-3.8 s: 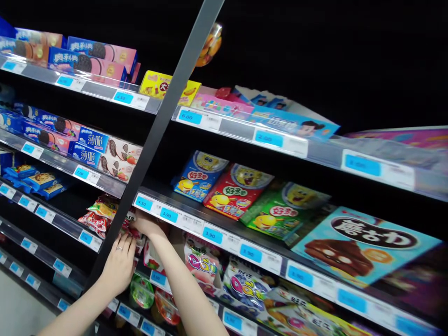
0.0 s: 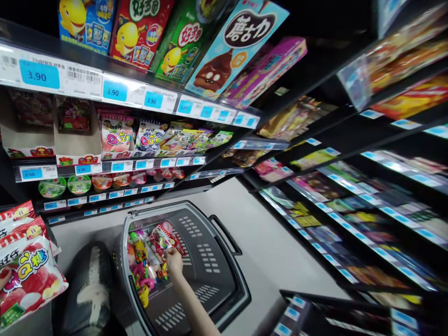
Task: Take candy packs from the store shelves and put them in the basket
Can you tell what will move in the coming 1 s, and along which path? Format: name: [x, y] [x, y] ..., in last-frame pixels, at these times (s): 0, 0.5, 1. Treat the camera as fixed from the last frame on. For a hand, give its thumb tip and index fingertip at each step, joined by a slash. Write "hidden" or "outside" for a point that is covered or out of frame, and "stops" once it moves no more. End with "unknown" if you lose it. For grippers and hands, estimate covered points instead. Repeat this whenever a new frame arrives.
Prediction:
right hand: [166, 243]/[166, 249] [150, 249]/[153, 252] unknown

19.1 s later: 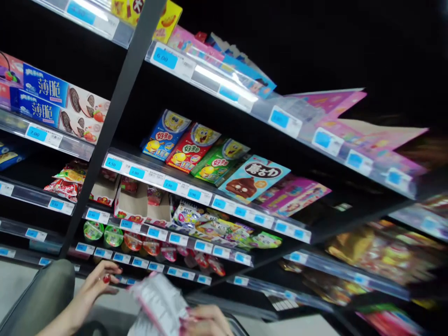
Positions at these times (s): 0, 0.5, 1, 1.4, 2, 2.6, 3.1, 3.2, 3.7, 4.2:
bunch of pink QQ candy packs: [134, 281] outside [145, 285] [130, 308] [148, 299] [128, 283] [121, 279] [117, 274] [109, 278] [124, 300]
pink QQ candy pack: hidden hidden hidden hidden [167, 321] outside outside outside hidden hidden
left hand: [111, 283]/[122, 281] outside [154, 312]/[156, 276] [144, 332]/[145, 283] [158, 298]/[151, 275] [144, 284]/[137, 261] [134, 275]/[135, 259] [129, 275]/[129, 258] [123, 278]/[120, 257] [141, 294]/[133, 268]

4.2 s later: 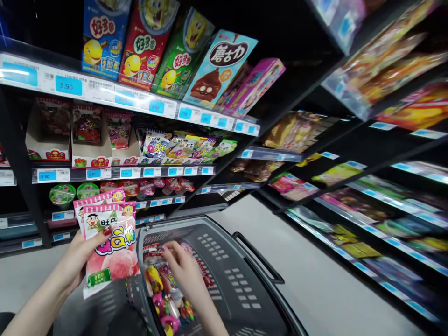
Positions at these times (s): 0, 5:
left hand: [114, 231]/[107, 213] [86, 203]/[97, 202]
right hand: [162, 246]/[163, 253] [113, 123]/[116, 116]

